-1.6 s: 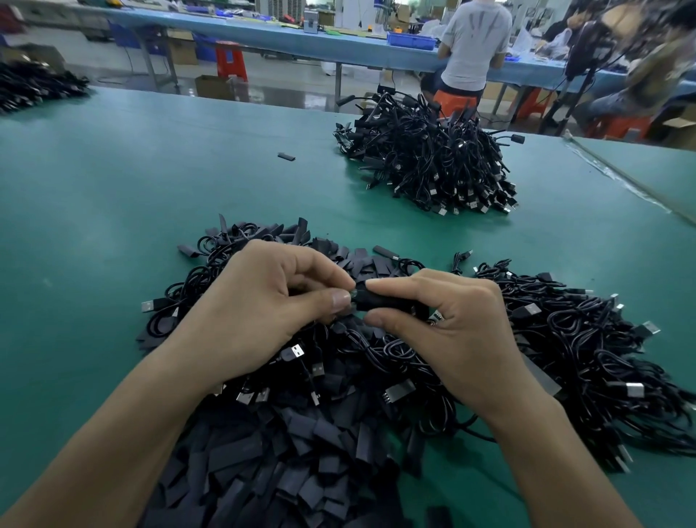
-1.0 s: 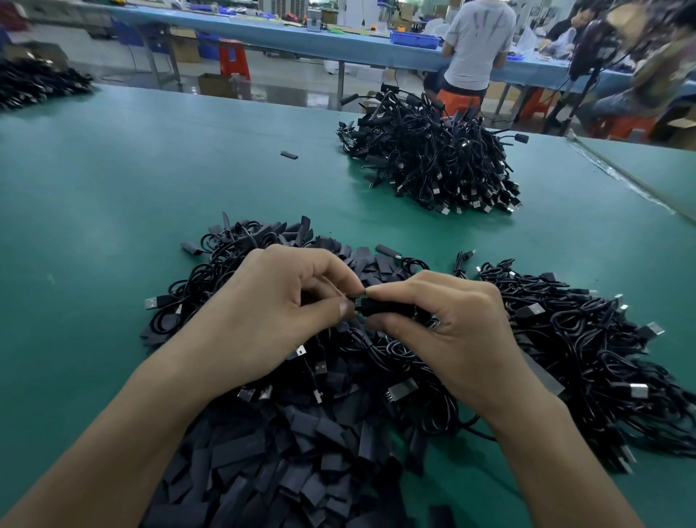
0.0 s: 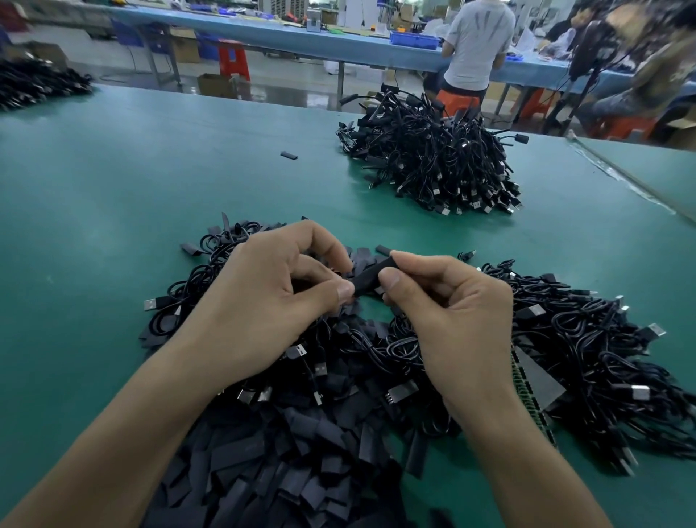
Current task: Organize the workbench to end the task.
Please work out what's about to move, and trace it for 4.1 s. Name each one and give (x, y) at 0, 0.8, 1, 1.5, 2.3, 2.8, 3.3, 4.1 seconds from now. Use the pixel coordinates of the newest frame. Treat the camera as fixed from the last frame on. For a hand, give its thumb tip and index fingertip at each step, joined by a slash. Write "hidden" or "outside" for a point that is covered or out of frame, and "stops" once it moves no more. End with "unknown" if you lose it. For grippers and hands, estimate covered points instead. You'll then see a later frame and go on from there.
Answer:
black heat-shrink sleeve: (372, 275) (256, 219) (252, 229) (265, 233) (265, 233) (265, 233) (265, 233) hidden
black USB cable with small circuit board: (324, 333) (276, 311) (270, 312) (250, 303) (250, 303) (250, 303) (250, 303) hidden
green circuit board panel with attached cables: (525, 383) (513, 420) (505, 415) (447, 337) (444, 357) (438, 358) (440, 368) (499, 388)
black USB cable with small circuit board: hidden hidden hidden (397, 345) (377, 345) (373, 346) (376, 358) (241, 293)
left hand: (353, 286)/(353, 265) (257, 243)/(254, 249) (252, 228)/(245, 230) (403, 336)/(409, 304) (393, 296)/(390, 305) (395, 306)/(391, 315) (403, 317)/(396, 325) (195, 160)/(206, 178)
right hand: (382, 274)/(390, 254) (439, 355)/(423, 308) (439, 335)/(421, 316) (375, 301)/(401, 233) (385, 314)/(389, 308) (385, 322)/(388, 319) (393, 334)/(394, 334) (487, 313)/(478, 276)

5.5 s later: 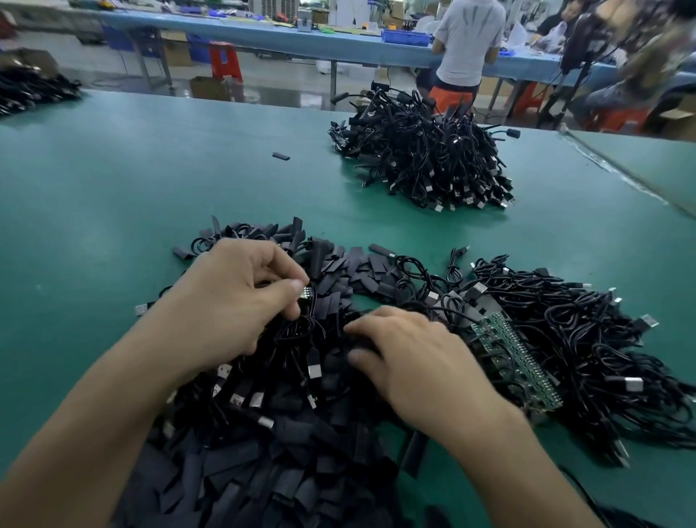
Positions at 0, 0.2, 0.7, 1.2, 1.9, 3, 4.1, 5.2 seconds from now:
black USB cable with small circuit board: (288, 327) (298, 327) (294, 330) (288, 332) (289, 344) (294, 354) (287, 355) (289, 371)
black heat-shrink sleeve: hidden hidden hidden hidden (373, 336) (360, 306) (380, 303) (376, 321)
left hand: (297, 277)/(307, 280) (307, 282)/(323, 283) (299, 280)/(321, 272) (310, 268)/(305, 261) (319, 288)/(334, 280) (344, 295)/(345, 302) (331, 305)/(341, 297) (346, 323)/(350, 306)
right hand: (346, 348)/(341, 324) (330, 359)/(338, 333) (320, 344)/(341, 345) (327, 372)/(352, 333) (365, 346)/(359, 322) (342, 321)/(345, 295) (366, 319)/(365, 291) (362, 330)/(350, 307)

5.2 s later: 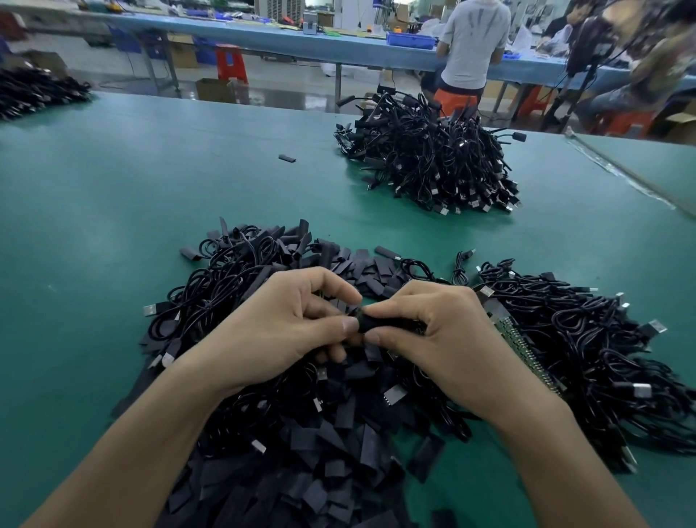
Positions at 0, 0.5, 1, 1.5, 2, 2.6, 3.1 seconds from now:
black heat-shrink sleeve: (383, 323) (395, 310) (381, 315) (375, 308) (362, 293) (375, 286) (379, 282)
left hand: (353, 325)/(357, 308) (354, 311)/(354, 313) (355, 312)/(346, 329) (351, 309)/(349, 326) (353, 303)/(351, 321) (347, 291)/(345, 305) (354, 295)/(350, 310)
right hand: (368, 333)/(357, 309) (380, 313)/(374, 291) (365, 318)/(354, 297) (358, 315)/(357, 281) (369, 280)/(371, 269) (371, 304)/(380, 274) (377, 291)/(382, 248)

